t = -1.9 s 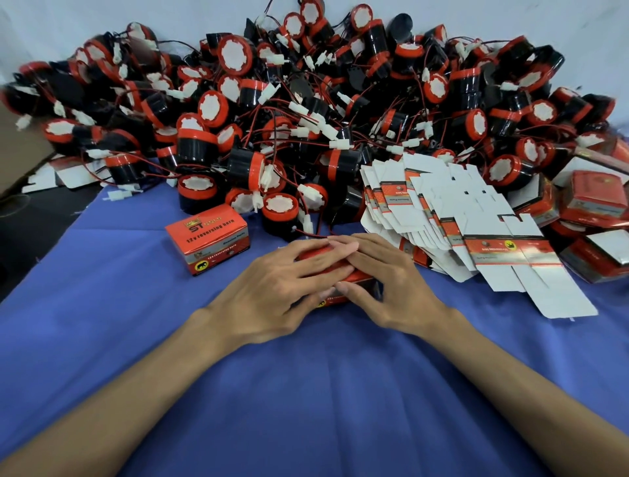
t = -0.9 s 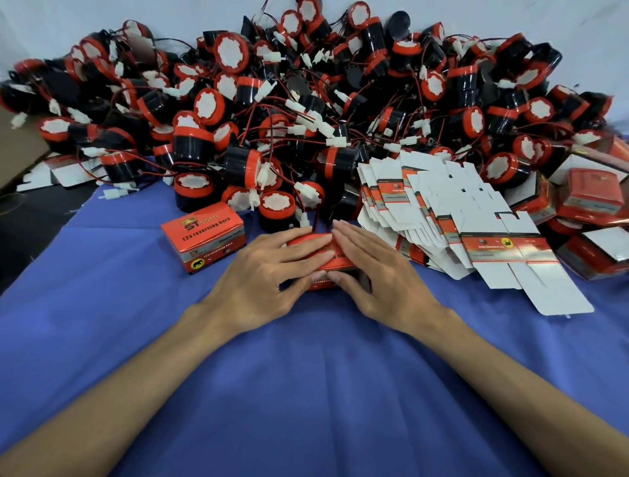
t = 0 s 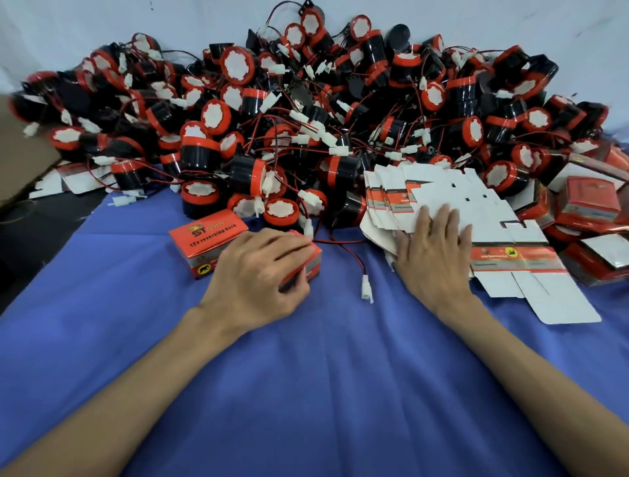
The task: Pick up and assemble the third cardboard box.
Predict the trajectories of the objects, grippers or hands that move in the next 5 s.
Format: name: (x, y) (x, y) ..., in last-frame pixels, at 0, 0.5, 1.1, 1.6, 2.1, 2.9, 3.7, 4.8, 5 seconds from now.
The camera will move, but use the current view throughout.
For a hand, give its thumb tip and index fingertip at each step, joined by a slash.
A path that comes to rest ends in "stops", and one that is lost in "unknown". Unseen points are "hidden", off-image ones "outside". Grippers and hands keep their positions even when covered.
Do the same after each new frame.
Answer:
closed red cardboard box: (293, 260) (243, 241) (213, 242) stops
red and white folding carton: hidden hidden hidden (435, 219) (338, 237) (334, 256) (332, 236) (337, 250) (331, 252)
flat red and white carton blank: (513, 258) (492, 254) (491, 261) (490, 252) (477, 276) stops
left hand: (300, 266)/(313, 248) (265, 236)/(255, 235) (299, 264)/(298, 257) (308, 271)/(308, 269) (297, 248)/(295, 223) (319, 273)/(309, 233) (288, 259)/(323, 232) (293, 244)/(326, 222) (274, 266)/(315, 246)
right hand: (404, 233)/(432, 207) (407, 236)/(403, 223) (393, 239)/(401, 211) (401, 227)/(390, 207) (331, 278)/(318, 280) (325, 271)/(336, 216) (322, 283)/(336, 214) (351, 283)/(349, 204) (344, 286)/(327, 224)

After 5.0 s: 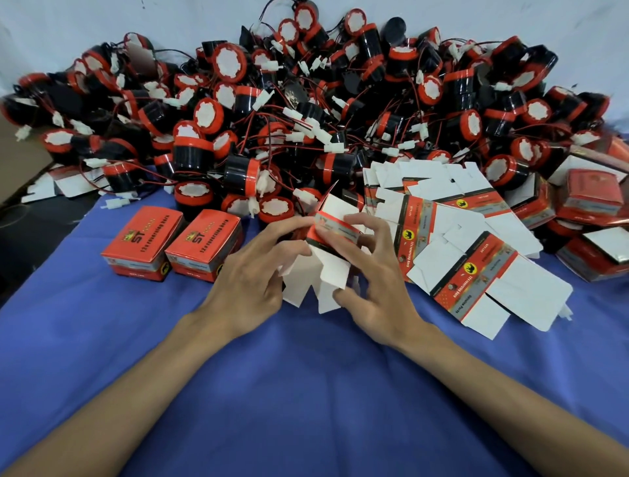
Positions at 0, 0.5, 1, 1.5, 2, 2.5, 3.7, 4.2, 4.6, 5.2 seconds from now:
red and white folding carton: (326, 252) (328, 242) (315, 253) (320, 256) (310, 259) (315, 260) (311, 265) (306, 263) stops
left hand: (269, 267)/(310, 246) (321, 278)/(274, 192) (314, 277)/(294, 212) (313, 267)/(311, 228) (294, 247)/(299, 219) (301, 255)/(304, 227) (313, 285)/(314, 230) (313, 284)/(305, 223) (311, 283)/(305, 222) (306, 266)/(304, 223)
right hand: (340, 287)/(322, 223) (356, 262)/(351, 201) (336, 281)/(320, 216) (330, 256)/(320, 230) (328, 252)/(323, 236) (326, 254)/(329, 251) (352, 271)/(322, 224) (325, 262)/(320, 222) (321, 261)/(320, 230) (328, 258)/(324, 220)

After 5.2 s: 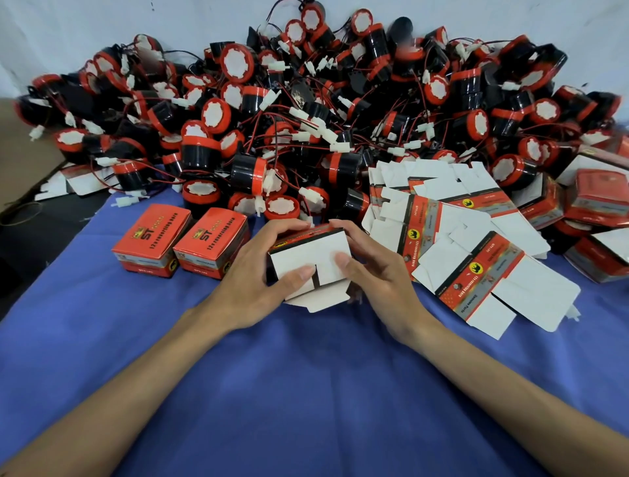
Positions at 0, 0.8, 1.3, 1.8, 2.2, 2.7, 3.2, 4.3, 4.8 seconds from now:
left hand: (312, 263)/(310, 221) (304, 254)/(304, 216) (320, 268)/(294, 211) (288, 286)/(299, 216) (283, 290)/(315, 230) (283, 295)/(318, 238) (315, 282)/(325, 231) (315, 264)/(312, 225) (314, 264)/(315, 231)
right hand: (334, 255)/(330, 218) (318, 277)/(329, 212) (321, 277)/(328, 224) (365, 246)/(333, 217) (356, 230)/(331, 223) (343, 266)/(330, 229) (331, 271)/(340, 231) (352, 255)/(327, 218) (330, 262)/(330, 229)

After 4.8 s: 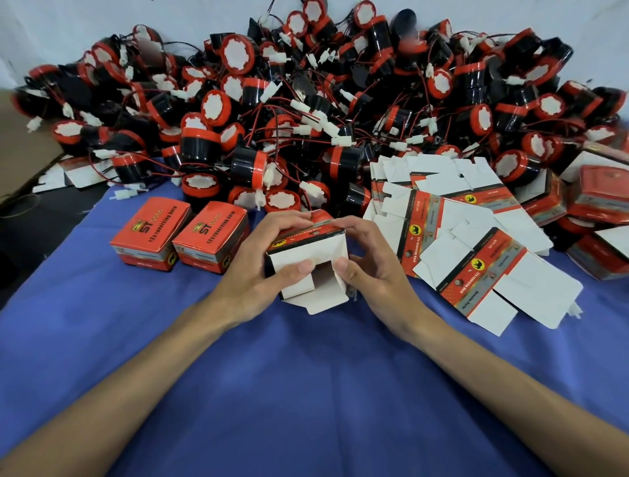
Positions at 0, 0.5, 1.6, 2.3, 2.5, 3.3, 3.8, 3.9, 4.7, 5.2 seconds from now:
red and white folding carton: (309, 259) (315, 259) (315, 261) (312, 259) (312, 260) (314, 246) (313, 240) (315, 248) (304, 242) (287, 235)
left hand: (314, 259)/(315, 225) (331, 288)/(317, 215) (314, 252)/(317, 225) (318, 269)/(318, 225) (320, 270)/(319, 227) (321, 253)/(296, 205) (300, 231)/(304, 216) (298, 232)/(309, 221) (276, 243)/(266, 189) (270, 247)/(231, 171)
right hand: (330, 256)/(331, 223) (324, 261)/(325, 225) (316, 267)/(322, 220) (324, 263)/(327, 214) (326, 260)/(326, 214) (324, 259)/(339, 202) (312, 272)/(336, 204) (311, 273)/(333, 200) (347, 256)/(327, 241) (303, 175)/(287, 185)

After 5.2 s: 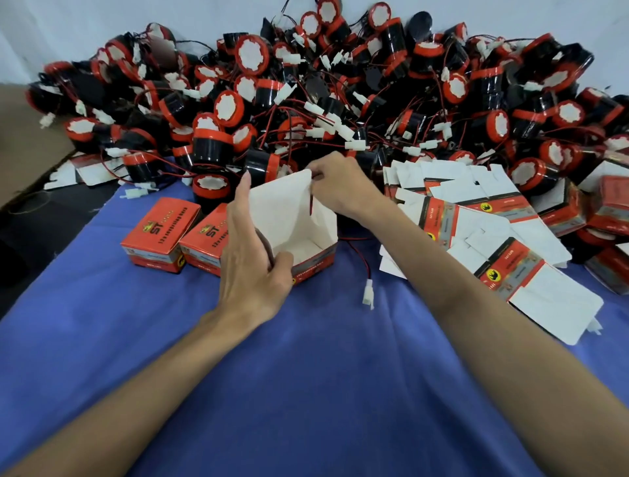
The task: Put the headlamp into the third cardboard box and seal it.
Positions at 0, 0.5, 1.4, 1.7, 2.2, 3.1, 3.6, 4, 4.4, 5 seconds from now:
red and white folding carton: (298, 239) (317, 243) (325, 269) (310, 261) (325, 234) stops
black and red wired headlamp: hidden (291, 173) (382, 236) (388, 312) (366, 301) (339, 294) (337, 285) (337, 286) (333, 284) (336, 288)
left hand: (281, 252)/(244, 174) (305, 246)/(270, 181) (301, 244)/(311, 216) (284, 237)/(279, 196) (345, 281)/(313, 237) (368, 315)/(335, 261) (363, 309)/(333, 246) (369, 302)/(332, 250) (367, 313)/(332, 241) (369, 303)/(349, 265)
right hand: (315, 179)/(299, 188) (361, 100)/(352, 132) (422, 50)/(439, 84) (333, 162)/(352, 186) (352, 156)/(363, 179) (409, 206)/(404, 243) (372, 282)/(365, 282) (371, 285)/(362, 249) (390, 278)/(370, 258) (351, 320)/(336, 298)

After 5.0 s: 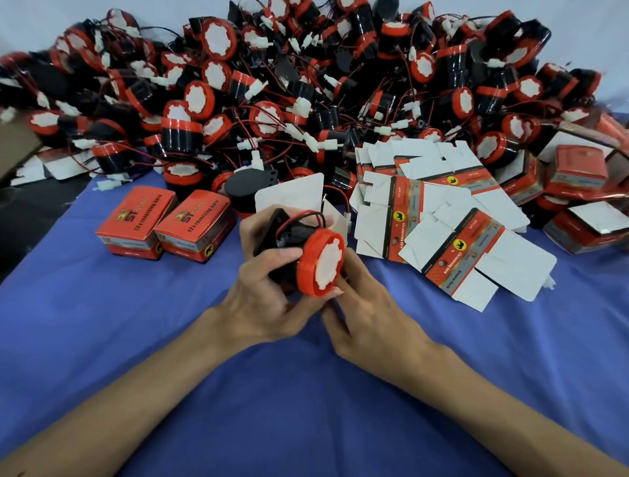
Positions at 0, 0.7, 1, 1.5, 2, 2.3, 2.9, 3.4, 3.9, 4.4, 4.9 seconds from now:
red and white folding carton: (295, 205) (295, 205) (295, 205) (295, 205) (295, 205) (298, 229) (298, 240) (302, 232) (304, 237) stops
black and red wired headlamp: (308, 259) (305, 247) (313, 260) (294, 248) (305, 240) (309, 222) (319, 210) (302, 235) (309, 237) (305, 241) (301, 240)
left hand: (338, 269)/(312, 231) (317, 280)/(314, 227) (343, 277)/(328, 239) (313, 263)/(295, 214) (266, 240)/(264, 189) (281, 215)/(282, 200) (312, 258)/(279, 228) (298, 259)/(274, 227) (311, 256)/(284, 238) (283, 244)/(283, 228) (275, 240)/(283, 222)
right hand: (326, 289)/(311, 271) (317, 291)/(308, 268) (309, 298)/(346, 272) (304, 275)/(318, 203) (282, 263)/(273, 213) (275, 240)/(273, 195) (286, 218)/(294, 193) (289, 233)/(300, 226) (291, 242)/(306, 210) (311, 246)/(293, 239) (319, 242)/(311, 241)

